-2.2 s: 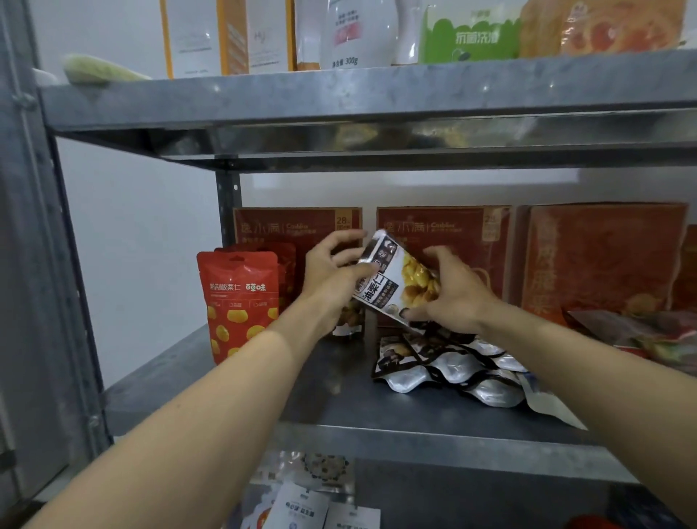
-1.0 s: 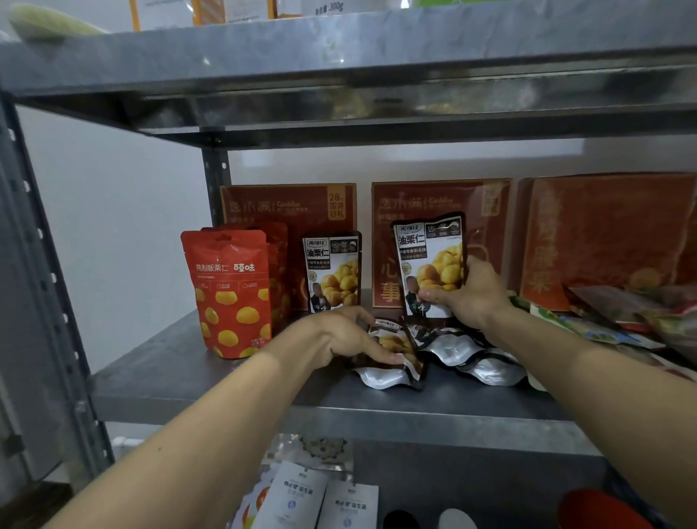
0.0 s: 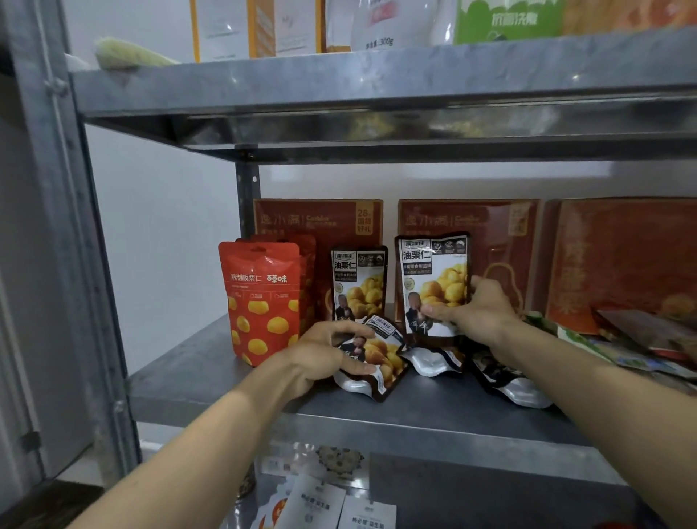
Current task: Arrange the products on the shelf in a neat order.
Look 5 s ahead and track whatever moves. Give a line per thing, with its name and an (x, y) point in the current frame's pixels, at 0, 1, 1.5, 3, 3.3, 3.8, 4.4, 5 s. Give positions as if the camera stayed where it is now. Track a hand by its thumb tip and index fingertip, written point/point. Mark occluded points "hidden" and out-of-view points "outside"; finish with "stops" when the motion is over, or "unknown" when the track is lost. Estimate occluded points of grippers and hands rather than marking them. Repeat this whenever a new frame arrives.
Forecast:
black and white chestnut pouch: (433, 287) (439, 292) (418, 293) (356, 309) stops
black and white chestnut pouch: (374, 357) (355, 301) (358, 297) hidden hidden hidden hidden hidden
black and white chestnut pouch: (432, 356) (432, 356) (432, 356) (432, 356) (432, 356) (432, 356) (452, 354) (463, 336)
black and white chestnut pouch: hidden hidden hidden (514, 333) (514, 333) (514, 333) (491, 333) (518, 303)
left hand: (377, 375)/(380, 338) (366, 347)/(351, 316) (368, 345)/(355, 318) (330, 350)/(341, 312) (331, 355)/(335, 316) (340, 383)/(330, 350) (463, 341)/(446, 336) (460, 365)/(447, 329)
right hand: (421, 311)/(438, 290) (431, 321)/(445, 298) (411, 321)/(423, 297) (338, 347)/(361, 316) (341, 355)/(379, 317) (431, 350)/(459, 325) (490, 316)/(509, 325) (489, 340)/(524, 323)

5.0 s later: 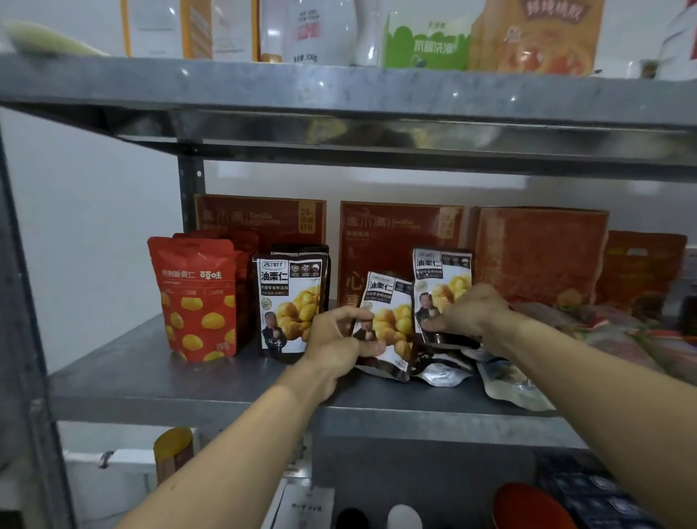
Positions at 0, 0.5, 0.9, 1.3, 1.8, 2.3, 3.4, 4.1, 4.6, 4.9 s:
black and white chestnut pouch: (387, 325) (299, 320) (277, 303) (265, 305) hidden hidden hidden hidden (325, 298) (325, 298)
black and white chestnut pouch: (443, 297) (383, 301) (337, 316) (316, 319) (298, 310) (298, 307) (285, 308) stops
black and white chestnut pouch: (441, 366) (441, 366) (441, 366) (441, 366) (441, 366) (441, 366) (441, 366) (441, 366) (439, 359) (418, 352)
left hand: (385, 352)/(376, 320) (304, 367)/(280, 341) (286, 353)/(268, 331) (251, 348)/(265, 328) (285, 336)/(272, 295) (287, 341)/(285, 300) (259, 360)/(250, 346) (392, 359)/(372, 347) (453, 354)/(415, 337) (421, 353)/(401, 334)
right hand: (410, 328)/(442, 314) (345, 356)/(397, 331) (293, 366)/(347, 340) (267, 370)/(323, 342) (250, 368)/(352, 290) (265, 376)/(308, 315) (322, 374)/(341, 349) (429, 349)/(444, 345) (457, 328)/(461, 325) (442, 336)/(455, 327)

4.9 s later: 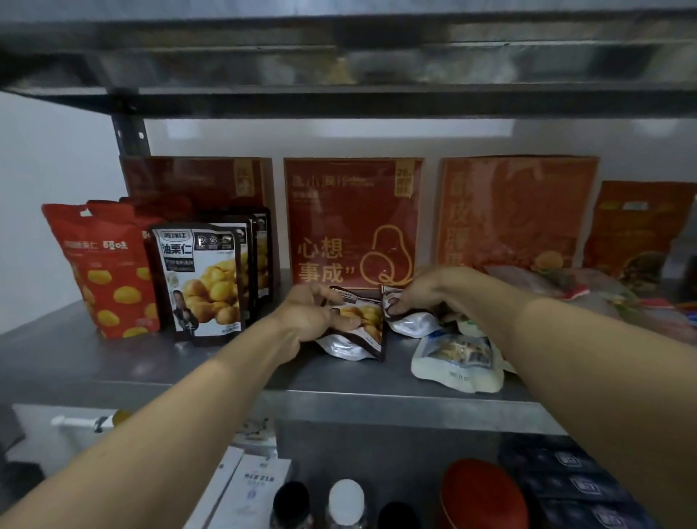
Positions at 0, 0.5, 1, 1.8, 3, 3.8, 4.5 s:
black and white chestnut pouch: (354, 325) (347, 292) (242, 290) (159, 288) hidden hidden (219, 294)
black and white chestnut pouch: (408, 313) (412, 281) (369, 253) (201, 301) (158, 308) stops
left hand: (358, 326)/(344, 305) (348, 330)/(332, 288) (256, 334)/(227, 298) (191, 349)/(171, 319) (124, 356)/(139, 338) outside/(264, 418) (430, 353)/(428, 326)
right hand: (386, 306)/(409, 297) (381, 299)/(419, 281) (337, 289)/(390, 267) (173, 350)/(234, 315) (155, 344)/(203, 319) outside/(374, 435) (483, 389)/(483, 350)

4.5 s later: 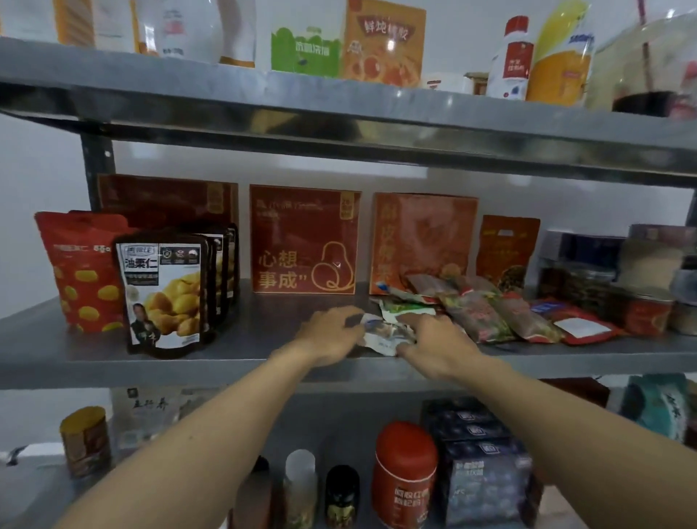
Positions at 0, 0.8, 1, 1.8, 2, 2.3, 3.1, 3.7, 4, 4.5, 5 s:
blue and white peanut packet: (384, 335) (354, 318) (344, 307) (345, 282) (335, 277) (343, 280) (298, 312) (301, 315) (298, 301) stops
blue and white peanut packet: (408, 294) (408, 294) (408, 294) (408, 294) (408, 294) (408, 294) (408, 294) (408, 294) (399, 291) (387, 287) (359, 261)
left hand: (365, 326)/(364, 311) (341, 308)/(342, 309) (322, 314)/(318, 304) (342, 296)/(338, 283) (332, 295)/(333, 288) (327, 302)/(329, 293) (282, 319)/(276, 296) (289, 305)/(285, 287) (326, 289)/(319, 276) (357, 287)/(352, 278) (353, 268)/(354, 261)
right hand: (398, 346)/(400, 325) (362, 334)/(359, 309) (349, 316)/(366, 297) (345, 297)/(346, 290) (345, 301)/(338, 288) (337, 305)/(342, 291) (298, 325)/(311, 300) (321, 311)/(326, 301) (361, 283)/(367, 273) (400, 296)/(390, 291) (382, 297)/(359, 279)

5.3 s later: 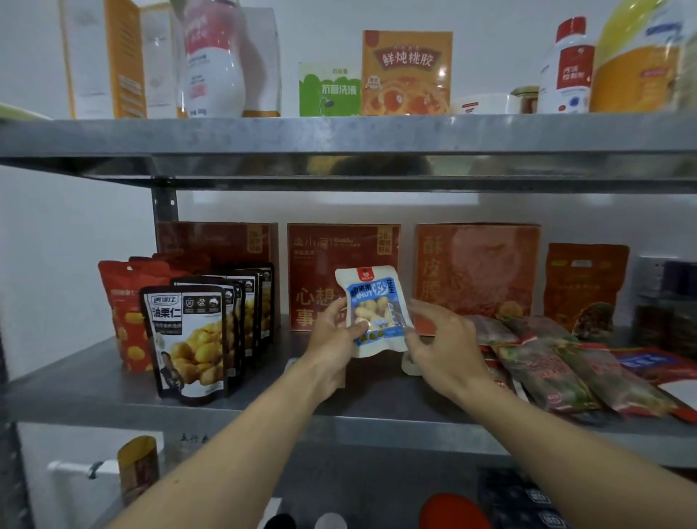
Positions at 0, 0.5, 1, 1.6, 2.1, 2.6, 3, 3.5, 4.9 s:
blue and white peanut packet: (375, 311) (386, 338) (370, 375) (375, 378) stops
green and white peanut packet: (411, 364) (411, 364) (411, 364) (411, 364) (419, 347) (415, 296) (365, 297) (324, 333) (329, 346)
left hand: (369, 325)/(365, 299) (374, 333)/(372, 325) (356, 367)/(346, 371) (379, 340)/(374, 335) (403, 354)/(408, 345) (407, 313)/(402, 294) (358, 308)/(356, 288) (319, 333)/(322, 327) (424, 347)/(412, 317)
right hand: (409, 326)/(404, 301) (398, 345)/(410, 330) (387, 371)/(390, 378) (424, 339)/(433, 347) (423, 356)/(440, 342) (424, 304)/(433, 295) (371, 314)/(386, 297) (330, 339)/(347, 334) (440, 361)/(459, 348)

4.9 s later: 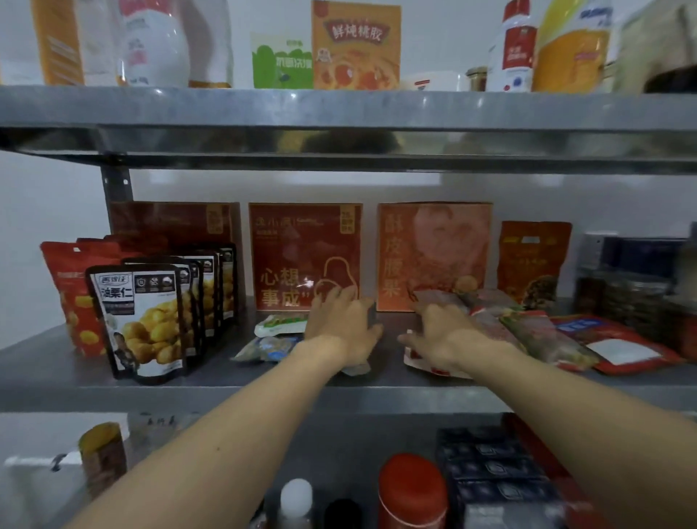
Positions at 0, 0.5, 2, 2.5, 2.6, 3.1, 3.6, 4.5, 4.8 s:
red and white peanut packet: (432, 361) (436, 353) (354, 281) (338, 320) stops
clear snack bag with red ends: (495, 327) (495, 327) (495, 327) (495, 327) (495, 327) (495, 327) (495, 327) (471, 311) (461, 297)
left hand: (381, 319)/(371, 291) (428, 367)/(425, 345) (349, 285)/(343, 277) (332, 320)/(324, 316) (331, 322)/(321, 316) (336, 302)/(332, 285) (427, 303)/(416, 267) (472, 330)/(468, 285) (467, 306)/(434, 257)
right hand: (396, 332)/(415, 320) (439, 367)/(454, 362) (355, 297)/(372, 276) (337, 318)/(347, 313) (337, 316)/(345, 313) (341, 313)/(354, 286) (440, 309)/(447, 263) (482, 334)/(480, 279) (476, 325)/(471, 289)

